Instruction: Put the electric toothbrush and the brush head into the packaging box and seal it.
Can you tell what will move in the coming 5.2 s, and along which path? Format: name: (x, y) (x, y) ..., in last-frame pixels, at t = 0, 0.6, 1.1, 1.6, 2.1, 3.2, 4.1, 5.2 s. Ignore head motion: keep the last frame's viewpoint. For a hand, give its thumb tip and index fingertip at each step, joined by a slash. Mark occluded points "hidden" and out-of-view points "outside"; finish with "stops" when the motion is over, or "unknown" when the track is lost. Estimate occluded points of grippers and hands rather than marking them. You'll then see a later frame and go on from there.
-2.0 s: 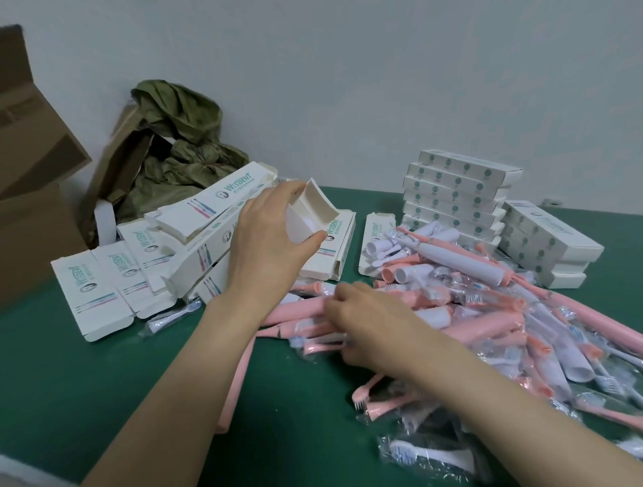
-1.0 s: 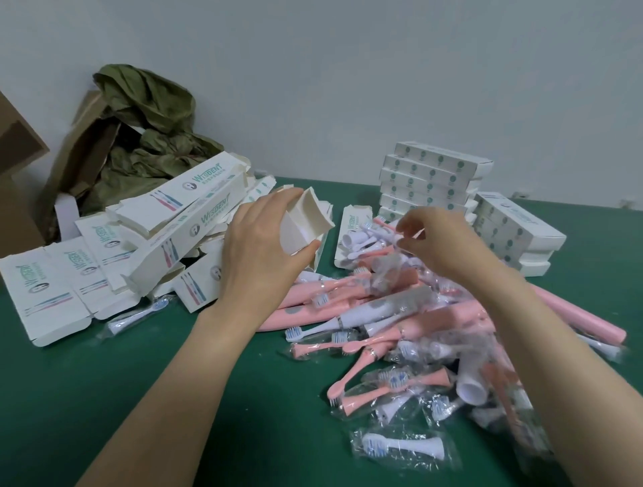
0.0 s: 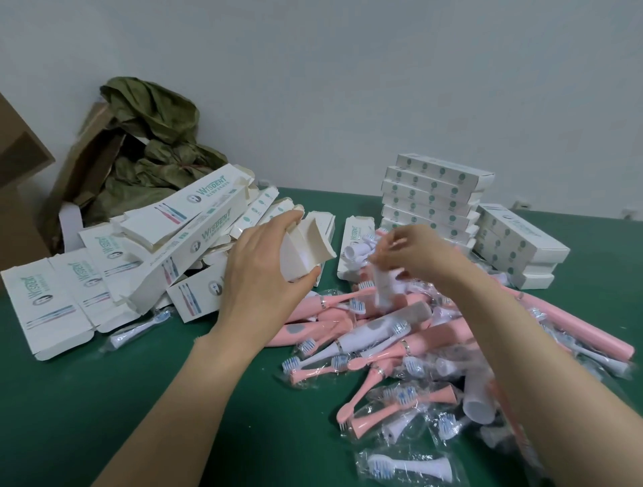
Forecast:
white Wisdent toothbrush box: (286, 259) (233, 276) (278, 259) (275, 264) (278, 263) (284, 260) (289, 262) (241, 223)
wrapped white brush head: (384, 281) (300, 250) (320, 268) (331, 236) (310, 244) hidden hidden hidden
wrapped pink brush head: hidden hidden hidden hidden hidden (363, 274) (353, 215) hidden
left hand: (314, 269)/(299, 212) (311, 274)/(297, 212) (306, 275)/(294, 209) (315, 270)/(288, 205) (313, 270)/(285, 200) (317, 269)/(290, 200) (320, 271)/(290, 203) (281, 231)/(216, 169)
right hand: (366, 257)/(376, 257) (311, 217)/(311, 208) (337, 254)/(313, 244) (319, 235)/(315, 233) (305, 244)/(303, 224) (363, 262)/(346, 255) (363, 224)/(363, 216) (392, 255)/(382, 249)

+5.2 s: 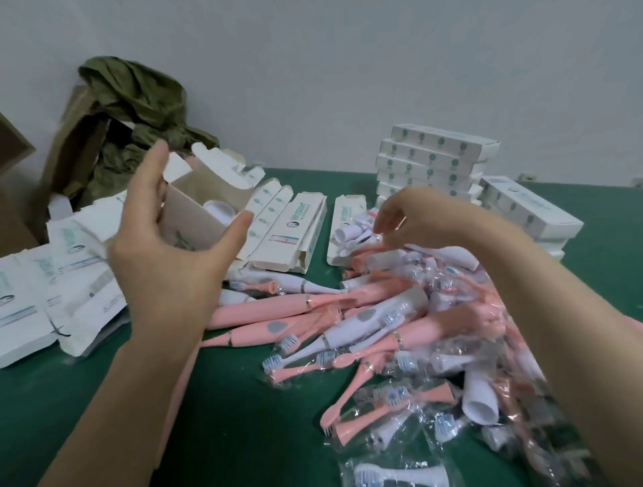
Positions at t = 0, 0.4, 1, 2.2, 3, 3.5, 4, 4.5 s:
white Wisdent toothbrush box: (199, 209) (202, 209) (207, 210) (254, 246) (259, 244) (246, 250) (249, 247) (251, 250)
wrapped white brush head: hidden hidden (414, 243) (277, 209) hidden hidden hidden hidden
right hand: (385, 239)/(374, 232) (430, 262)/(419, 233) (397, 217)/(400, 224) (281, 215)/(286, 189) (305, 215)/(305, 225) (280, 211)/(269, 239) (296, 216)/(286, 184) (308, 210)/(299, 184)

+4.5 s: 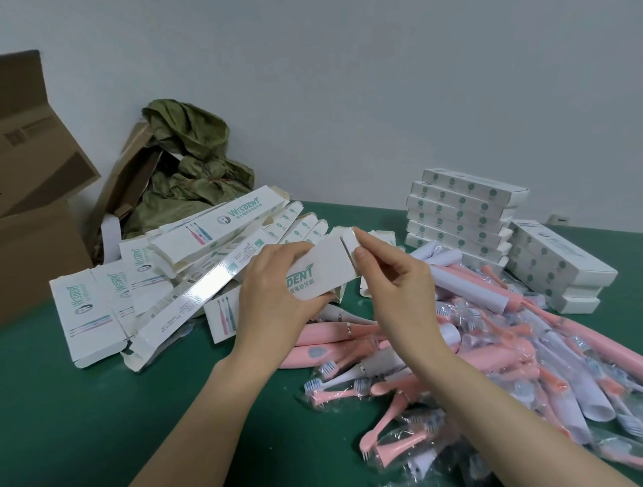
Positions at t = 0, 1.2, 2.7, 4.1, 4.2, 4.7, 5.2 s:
white Wisdent toothbrush box: (301, 279) (566, 150) (567, 237) stops
white Wisdent toothbrush box: (209, 286) (209, 286) (139, 363) (335, 282) (338, 283) (317, 220) (383, 159)
left hand: (332, 293)/(310, 245) (329, 289)/(332, 250) (251, 282)/(223, 243) (294, 315)/(288, 306) (299, 314)/(292, 310) (319, 258)/(305, 198) (401, 227)/(384, 148)
right hand: (357, 248)/(351, 225) (561, 215)/(620, 204) (475, 269)/(475, 251) (401, 211)/(390, 230) (404, 213)/(391, 238) (397, 230)/(373, 245) (431, 151)/(396, 124)

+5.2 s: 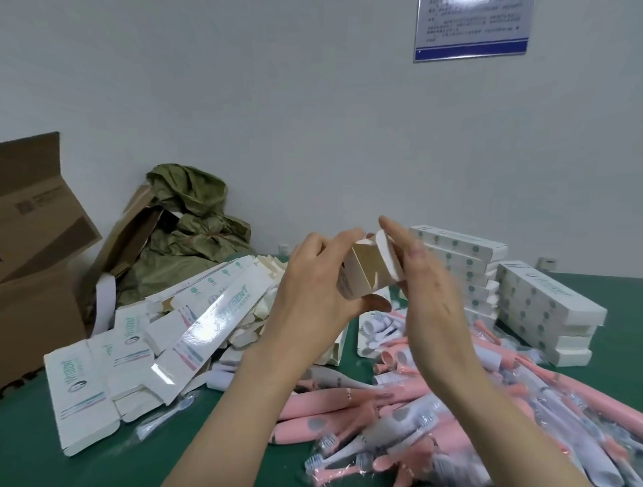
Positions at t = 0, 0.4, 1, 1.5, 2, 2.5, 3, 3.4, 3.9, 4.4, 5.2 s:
white Wisdent toothbrush box: (366, 266) (365, 274) (343, 280) (303, 318) (274, 356) (298, 342) (230, 326) (238, 326) (283, 314) (299, 337) (276, 327)
pink electric toothbrush: (231, 465) (231, 465) (231, 465) (231, 465) (231, 465) (231, 465) (231, 465) (240, 450) (389, 282) (386, 273) (297, 305)
left hand: (391, 297)/(370, 228) (387, 289)/(367, 246) (367, 281)/(356, 255) (249, 285)/(248, 263) (364, 345)/(346, 281) (314, 294)/(319, 312) (278, 304)/(270, 265) (292, 319)/(284, 281) (319, 310)/(293, 280) (328, 331)/(310, 290) (307, 311)/(272, 267)
right hand: (408, 238)/(378, 213) (382, 270)/(372, 224) (351, 279)/(344, 231) (374, 301)/(364, 310) (339, 286)/(338, 294) (343, 302)/(332, 303) (300, 363)/(285, 360) (231, 456)/(212, 451) (398, 270)/(429, 254) (396, 261)/(443, 240) (328, 435)/(316, 434)

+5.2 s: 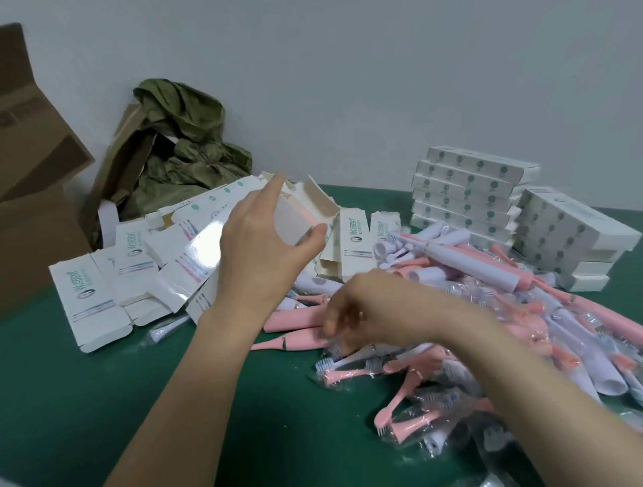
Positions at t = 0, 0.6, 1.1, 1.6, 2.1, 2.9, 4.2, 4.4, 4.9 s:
white Wisdent toothbrush box: (286, 226) (309, 244) (304, 253) (279, 237) (274, 238) (293, 245) (291, 248) (290, 253) (293, 233)
pink electric toothbrush: (306, 216) hidden hidden hidden (290, 230) (311, 238) hidden hidden (305, 212)
wrapped pink brush head: (344, 336) (375, 217) (349, 209) hidden hidden hidden hidden hidden hidden
wrapped pink brush head: (311, 299) (311, 299) (311, 299) (311, 299) (309, 296) (387, 162) (319, 209) hidden hidden
left hand: (317, 222)/(278, 171) (341, 253)/(317, 198) (343, 255)/(317, 195) (309, 239)/(278, 177) (308, 239)/(270, 175) (322, 252)/(295, 188) (327, 247)/(296, 183) (326, 248)/(294, 187) (359, 256)/(280, 149)
right hand: (337, 342)/(325, 340) (380, 201)/(374, 200) (353, 201)/(359, 201) (295, 211)/(280, 206) (306, 287)/(308, 283) (382, 152)/(370, 149) (325, 199)/(338, 196) (303, 222)/(295, 228) (328, 191)/(334, 229)

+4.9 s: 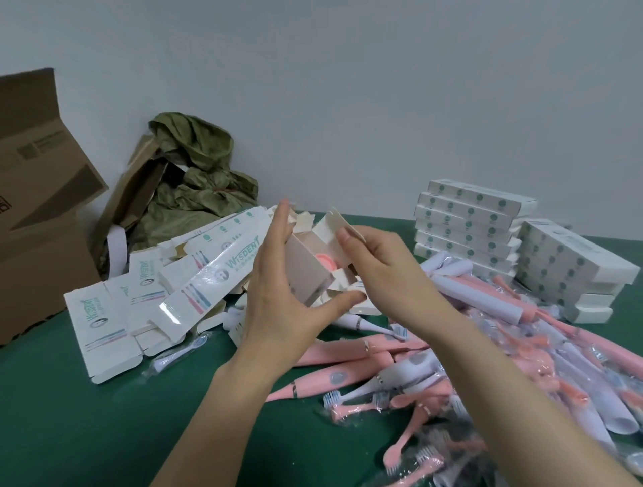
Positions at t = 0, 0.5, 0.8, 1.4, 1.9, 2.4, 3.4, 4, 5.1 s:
white Wisdent toothbrush box: (304, 269) (303, 268) (286, 268) (285, 269) (290, 274) (287, 275) outside (605, 232) (631, 231)
pink electric toothbrush: (325, 263) (316, 264) (312, 264) hidden hidden hidden hidden hidden hidden
left hand: (367, 292)/(296, 195) (321, 261)/(305, 237) (330, 263)/(303, 240) (326, 285)/(304, 236) (327, 286)/(306, 233) (332, 281)/(307, 229) (344, 315)/(352, 295) (349, 319)/(361, 300) (371, 296)/(368, 218)
right hand: (337, 230)/(343, 264) (334, 235)/(312, 257) (330, 236)/(318, 265) (334, 244)/(323, 214) (339, 241)/(323, 219) (325, 253)/(326, 214) outside (591, 251)/outside (359, 273)/(346, 219)

